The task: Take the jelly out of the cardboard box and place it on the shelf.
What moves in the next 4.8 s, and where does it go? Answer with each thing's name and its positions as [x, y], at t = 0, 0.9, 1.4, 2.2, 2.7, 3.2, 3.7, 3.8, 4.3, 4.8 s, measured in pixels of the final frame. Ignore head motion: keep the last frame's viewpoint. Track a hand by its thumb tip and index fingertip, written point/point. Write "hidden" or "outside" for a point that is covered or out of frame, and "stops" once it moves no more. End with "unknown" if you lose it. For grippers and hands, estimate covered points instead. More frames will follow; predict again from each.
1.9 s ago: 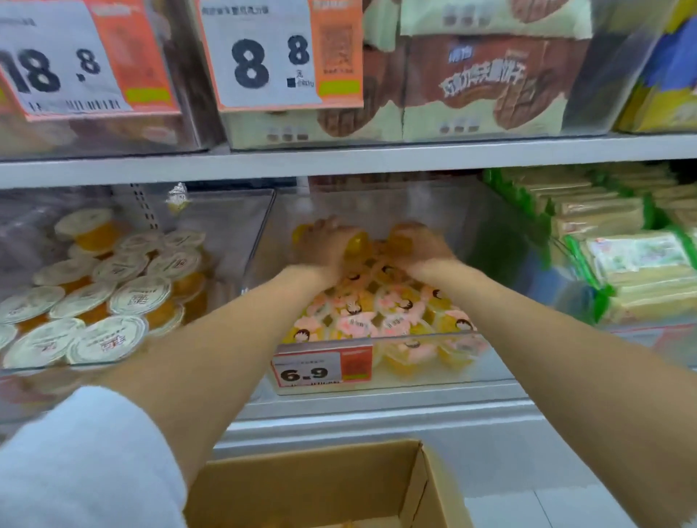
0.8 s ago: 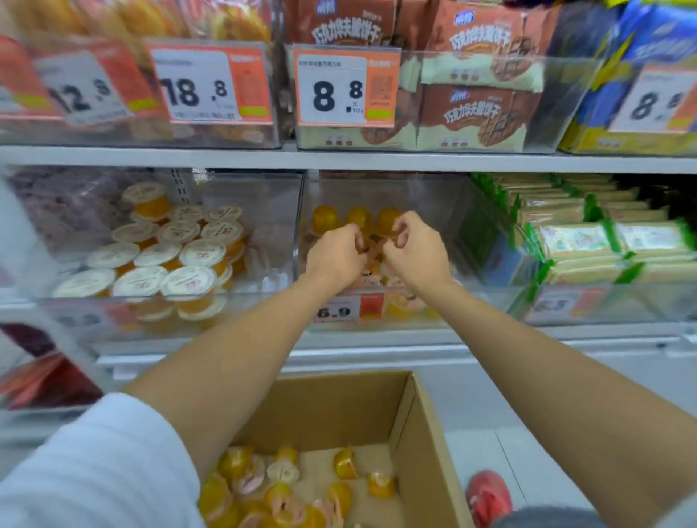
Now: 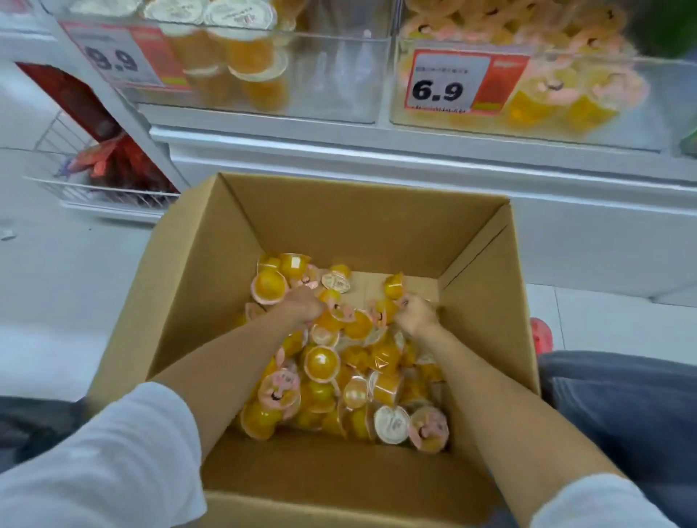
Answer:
orange jelly cup with pink lid: [332, 314] [386, 222] outside outside [538, 18] hidden hidden hidden hidden hidden
orange jelly cup with pink lid: [384, 312] [429, 225] outside outside outside hidden hidden hidden hidden hidden
orange jelly cup with pink lid: hidden hidden hidden hidden hidden hidden hidden hidden [295, 346] [287, 326]
orange jelly cup with pink lid: hidden hidden hidden hidden hidden hidden hidden hidden [317, 365] [368, 310]
left hand: [323, 305]/[314, 307] [389, 224]/[392, 199] outside outside outside outside [319, 263]/[317, 270] [300, 288]/[297, 298] [264, 379]/[281, 345] [288, 339]/[285, 319]
right hand: [388, 314]/[391, 313] [431, 209]/[423, 221] outside outside [644, 5]/[628, 22] outside [416, 290]/[406, 296] [400, 316]/[399, 322] [319, 388]/[316, 347] [375, 296]/[358, 304]

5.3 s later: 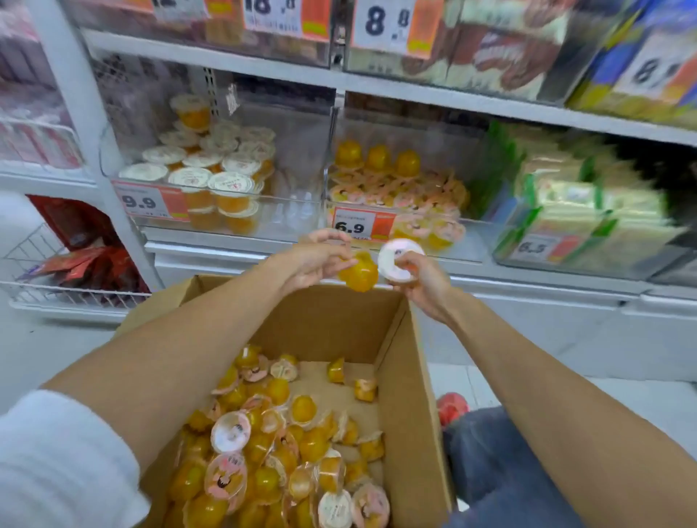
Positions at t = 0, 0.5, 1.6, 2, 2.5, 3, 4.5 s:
orange jelly cup with pink lid: [358, 272] [366, 370] stops
orange jelly cup with pink lid: [400, 261] [437, 203] [467, 202] [467, 202] hidden hidden hidden
orange jelly cup with pink lid: [246, 357] [246, 357] [246, 357] [246, 357] [246, 357] [256, 354] [393, 170]
orange jelly cup with pink lid: hidden [315, 351] [315, 351] [315, 351] [312, 357] [312, 352] [475, 195]
left hand: [354, 258]/[353, 244] [370, 190]/[382, 192] [383, 211]/[385, 218] [259, 347]/[261, 351] [257, 363]/[236, 347] [265, 347]/[249, 348] [396, 166]/[383, 154]
right hand: [394, 261]/[390, 255] [434, 199]/[437, 205] [422, 219]/[416, 225] [360, 359]/[354, 359] [309, 372]/[327, 365] [307, 362]/[325, 361] [467, 210]/[478, 218]

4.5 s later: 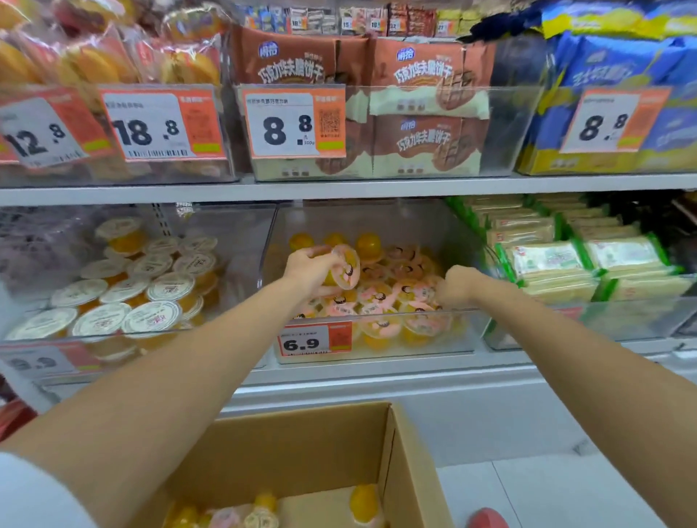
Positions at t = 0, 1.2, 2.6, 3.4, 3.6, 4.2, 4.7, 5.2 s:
orange jelly cup with pink lid: [436, 290] [396, 245] hidden hidden hidden [401, 245] stops
orange jelly cup with pink lid: hidden hidden outside [312, 294] [314, 267] [305, 266] [299, 267] [299, 267]
orange jelly cup with pink lid: hidden hidden outside [360, 281] [362, 260] [337, 268] stops
left hand: [343, 265]/[329, 251] [348, 254]/[353, 245] outside/[180, 526] [322, 304]/[313, 264] [318, 266]/[304, 252] [304, 261]/[300, 250] [287, 296]/[287, 298] [238, 517]/[240, 515]
right hand: [435, 297]/[451, 302] [396, 255]/[399, 238] outside [355, 284]/[375, 249] [355, 262]/[372, 237] [350, 282]/[343, 276] [338, 311]/[337, 312] outside

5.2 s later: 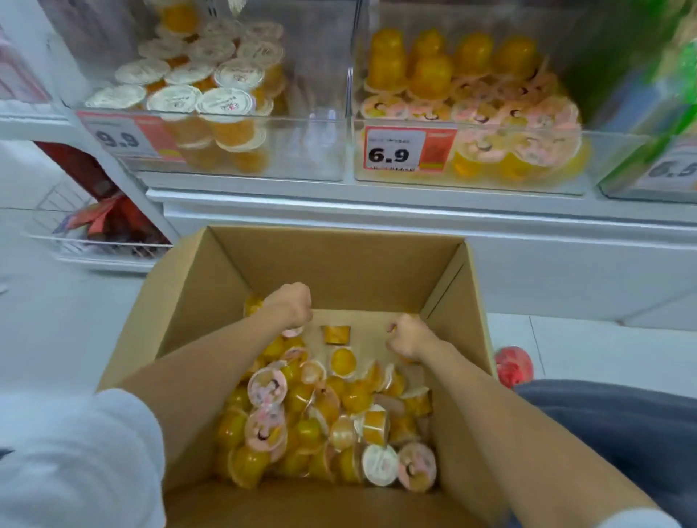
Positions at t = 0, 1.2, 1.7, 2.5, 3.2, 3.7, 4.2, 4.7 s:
orange jelly cup with white lid: [335, 334] [321, 258] [178, 45] outside [201, 1] stops
orange jelly cup with white lid: hidden [365, 257] [252, 50] [261, 18] [248, 5] stops
left hand: [307, 313]/[308, 312] [318, 263]/[322, 245] [177, 38]/[177, 40] [236, 15]/outside [220, 31]/outside [280, 223]/[275, 226] [357, 370]/[354, 352] [387, 380]/[388, 373]
right hand: [389, 339]/[388, 340] [381, 254]/[374, 252] [253, 40]/[270, 47] [262, 21]/[277, 15] [279, 50]/[275, 40] [327, 241]/[319, 239] [390, 369]/[397, 366] [411, 396]/[415, 402]

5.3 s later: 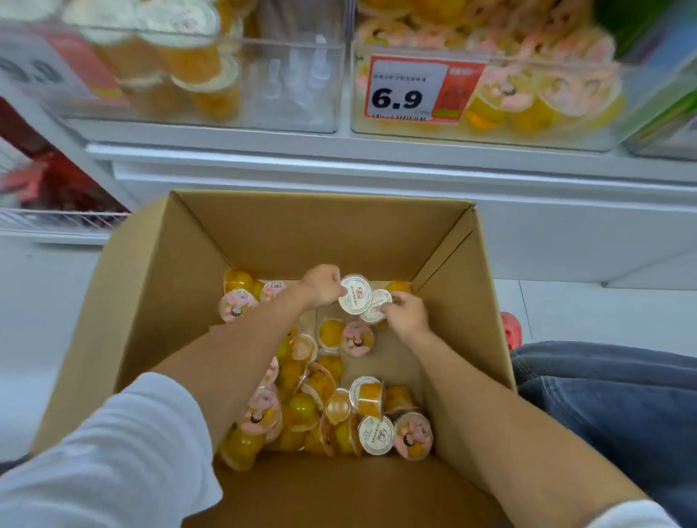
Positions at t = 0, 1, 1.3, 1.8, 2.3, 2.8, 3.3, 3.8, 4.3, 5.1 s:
orange jelly cup with pink lid: [399, 290] [399, 290] [399, 290] [399, 290] [399, 290] [399, 290] [399, 290] [378, 289] [337, 223] outside
orange jelly cup with white lid: [354, 294] outside outside outside stops
orange jelly cup with white lid: [377, 306] outside outside stops
orange jelly cup with white lid: [402, 315] [402, 315] [402, 315] [402, 315] [402, 315] [399, 316] [394, 326] [394, 322] [379, 238] outside
left hand: [343, 291]/[336, 288] outside outside outside [300, 276]/[307, 283] [362, 345]/[358, 322] [373, 297]/[374, 283] [379, 283]/[366, 285] [321, 200]/[342, 236] outside
right hand: [382, 312]/[381, 300] outside outside outside [408, 291]/[401, 292] [396, 307]/[401, 313] [403, 328]/[407, 315] [398, 327]/[399, 319] [383, 230]/[375, 227] outside

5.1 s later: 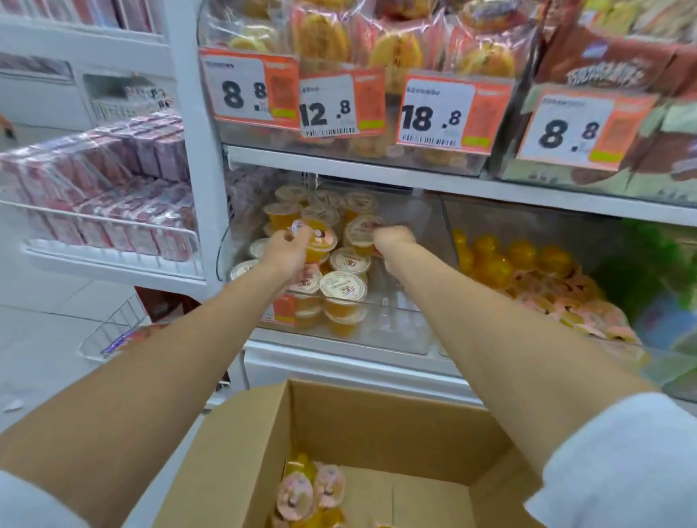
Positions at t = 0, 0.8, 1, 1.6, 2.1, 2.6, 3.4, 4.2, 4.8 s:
orange jelly cup with pink lid: [314, 238] [514, 245] [575, 255] [524, 271] [536, 278] [552, 287] [552, 287] [552, 287] hidden
orange jelly cup with pink lid: hidden hidden hidden hidden hidden hidden outside [528, 345] [539, 268]
orange jelly cup with pink lid: outside outside outside outside outside outside outside [633, 394] [624, 264]
left hand: [306, 227]/[299, 237] [505, 249]/[498, 230] [466, 245]/[470, 234] [456, 245]/[472, 245] [470, 256]/[464, 250] [406, 401]/[406, 401] outside/[299, 523] [558, 364]/[505, 323] [551, 280]/[535, 248]
right hand: [369, 223]/[373, 230] [522, 224]/[514, 243] [549, 255]/[564, 253] [499, 278]/[524, 256] [495, 270]/[522, 258] [451, 400]/[450, 403] outside [583, 336]/[575, 343] [581, 272]/[597, 253]

